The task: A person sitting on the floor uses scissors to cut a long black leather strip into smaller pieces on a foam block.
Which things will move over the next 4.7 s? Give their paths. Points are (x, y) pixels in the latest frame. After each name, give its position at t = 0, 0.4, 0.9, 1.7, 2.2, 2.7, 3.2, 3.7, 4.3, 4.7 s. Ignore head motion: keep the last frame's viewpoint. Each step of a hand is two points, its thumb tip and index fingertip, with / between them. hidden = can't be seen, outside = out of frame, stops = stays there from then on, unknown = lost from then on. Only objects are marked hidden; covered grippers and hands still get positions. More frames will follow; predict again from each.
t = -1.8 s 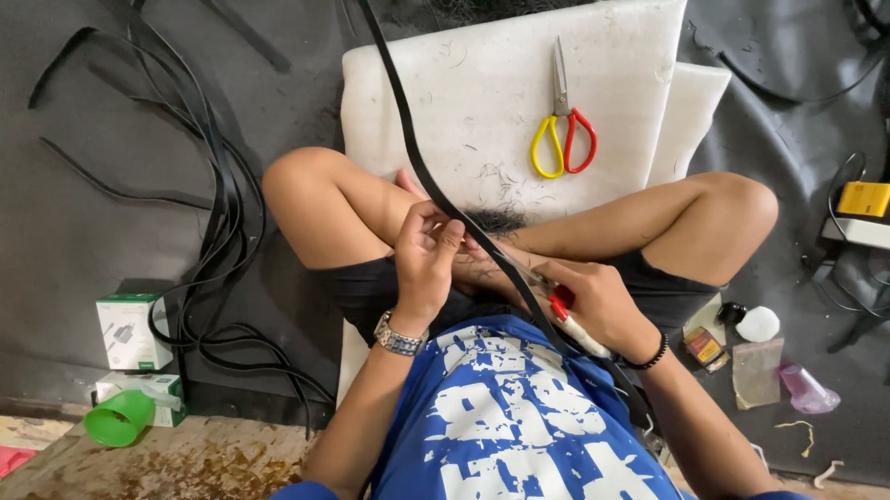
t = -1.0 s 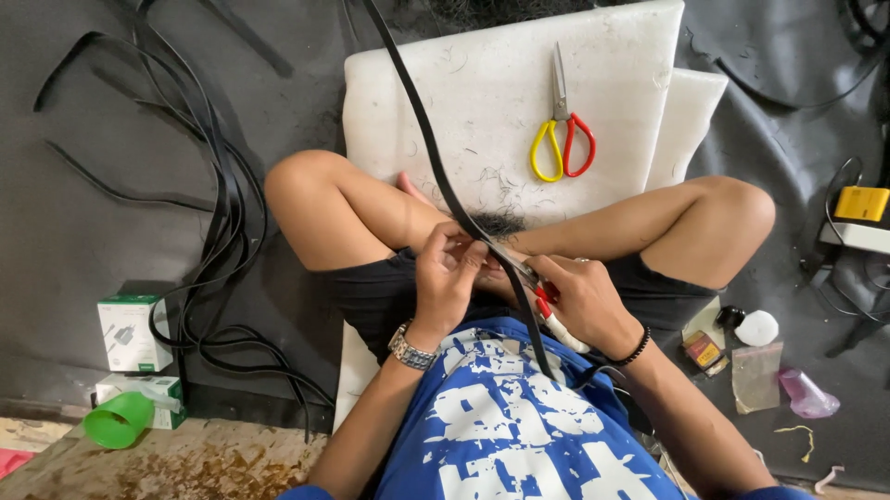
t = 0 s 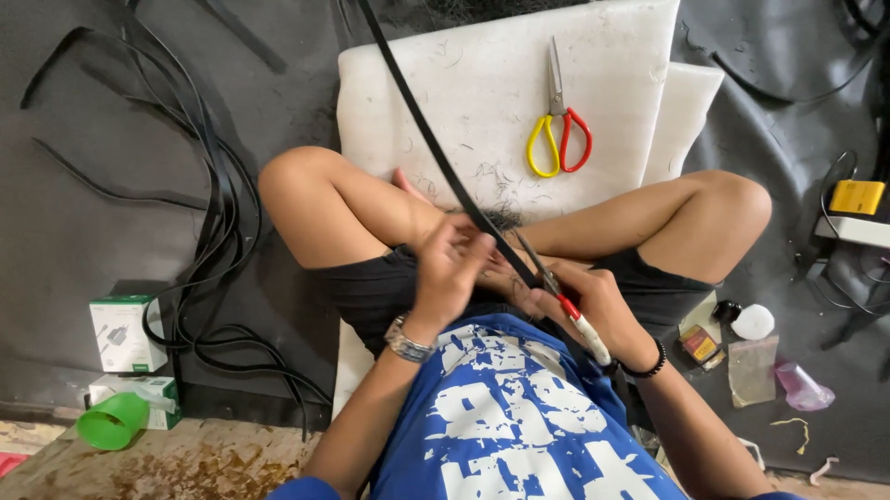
long black leather strip: (470, 207) (462, 216) (451, 218) (459, 224) (467, 228) (466, 232) (464, 229) (472, 235) (477, 244) (486, 248)
scissors with red and white handles: (563, 301) (551, 305) (531, 299) (533, 298) (539, 301) (548, 303) (531, 301) (530, 300) (532, 303) (547, 301)
left hand: (490, 237)/(485, 223) (467, 231)/(465, 220) (458, 226)/(456, 221) (475, 242)/(475, 237) (487, 254)/(487, 248) (457, 226)/(460, 220) (464, 232)/(465, 229) (476, 246)/(478, 242) (485, 254)/(487, 253) (487, 254)/(490, 249)
right hand: (530, 296)/(536, 289) (518, 292)/(523, 289) (507, 292)/(520, 273) (520, 288)/(538, 282) (524, 292)/(538, 285) (511, 293)/(521, 300) (511, 294)/(522, 277) (511, 292)/(531, 283) (514, 296)/(532, 289) (509, 288)/(516, 293)

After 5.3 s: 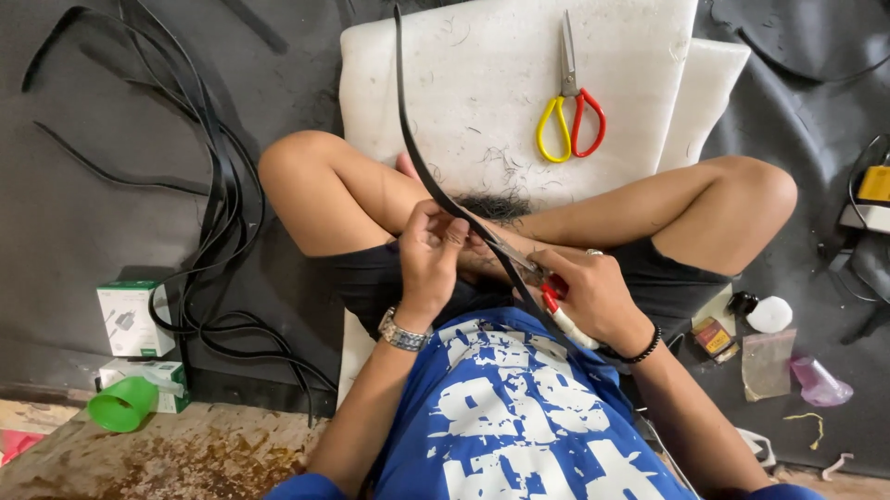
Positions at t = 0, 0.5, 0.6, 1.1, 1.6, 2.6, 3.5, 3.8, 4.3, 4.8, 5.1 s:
long black leather strip: (480, 231) (487, 239) (492, 242) (498, 248) (507, 250) (508, 251) (516, 263) (508, 270) (514, 275) (521, 282) (523, 286)
scissors with red and white handles: (548, 292) (539, 293) (538, 293) (540, 291) (561, 281) (545, 289) (560, 284) (566, 283) (539, 294) stops
left hand: (465, 218)/(461, 212) (477, 230)/(473, 224) (483, 232)/(478, 227) (492, 243)/(489, 237) (504, 247)/(500, 238) (484, 225)/(481, 222) (500, 248)/(498, 241) (458, 216)/(459, 206) (474, 227)/(470, 221) (488, 235)/(486, 230) (493, 239)/(490, 234)
right hand: (529, 287)/(537, 267) (523, 288)/(541, 278) (519, 287)/(540, 275) (524, 286)/(546, 277) (525, 270)/(537, 281) (530, 281)/(547, 273) (525, 274)/(539, 286) (521, 281)/(532, 289) (522, 288)/(526, 268) (524, 285)/(544, 279) (527, 282)/(547, 276)

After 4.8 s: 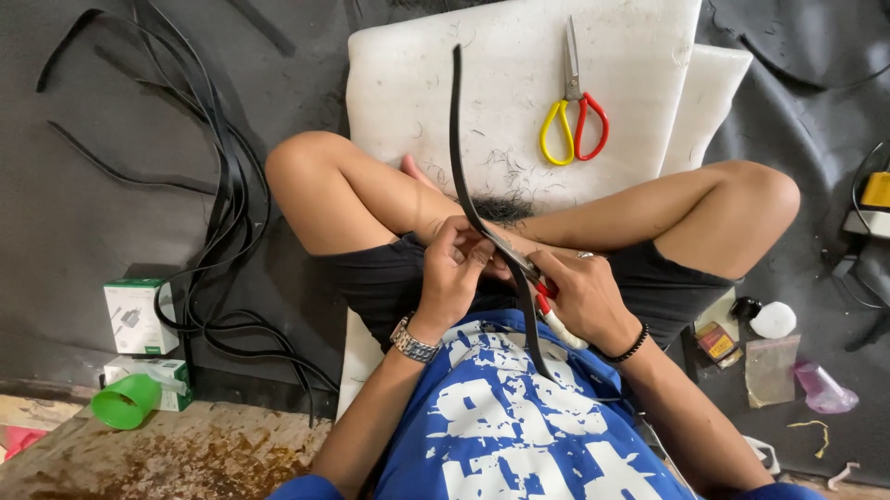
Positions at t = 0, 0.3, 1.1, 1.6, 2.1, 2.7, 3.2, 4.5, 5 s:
long black leather strip: (521, 283) (523, 287) (539, 308) (545, 287) (531, 294) (533, 292) (533, 296) (524, 300) (524, 308)
scissors with red and white handles: (541, 292) (539, 290) (553, 289) (562, 280) (545, 284) stops
left hand: (489, 236)/(487, 230) (494, 239)/(491, 235) (507, 242)/(501, 236) (452, 209)/(453, 202) (474, 221)/(477, 217) (494, 230)/(495, 228) (503, 239)/(504, 233) (479, 216)/(480, 213) (491, 226)/(493, 226)
right hand: (524, 286)/(544, 280) (527, 283)/(548, 278) (526, 273)/(525, 262) (539, 267)/(560, 262) (526, 277)/(550, 274) (532, 274)/(553, 272) (527, 272)/(551, 270) (524, 266)/(532, 253) (524, 272)/(544, 266)

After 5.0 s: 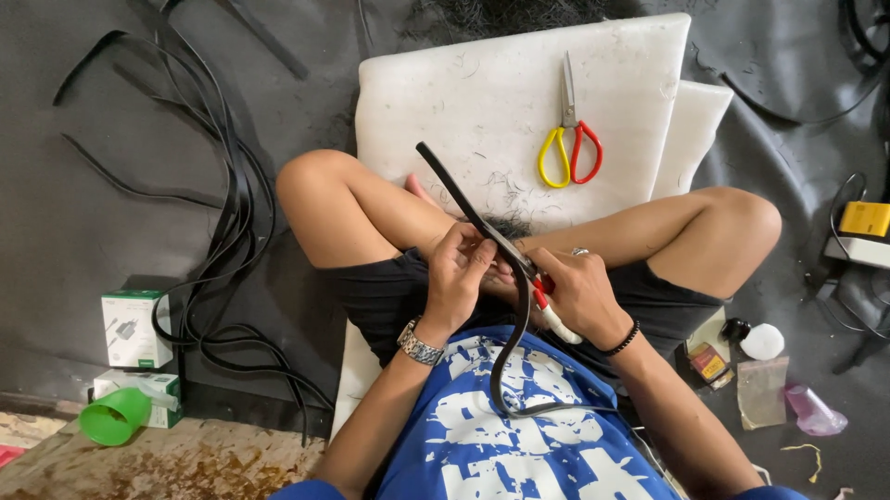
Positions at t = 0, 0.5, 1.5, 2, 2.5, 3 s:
long black leather strip: (521, 319) (518, 330) (514, 339) (503, 341) (506, 350) (504, 351)
left hand: (491, 240)/(492, 240) (501, 252)/(500, 251) (471, 224)/(472, 219) (474, 229)/(474, 231) (492, 246)/(489, 242) (495, 259)/(490, 255)
right hand: (521, 284)/(541, 279) (524, 283)/(542, 281) (516, 280)/(524, 293) (512, 289)/(525, 276) (517, 288)/(539, 283) (526, 290)/(531, 274)

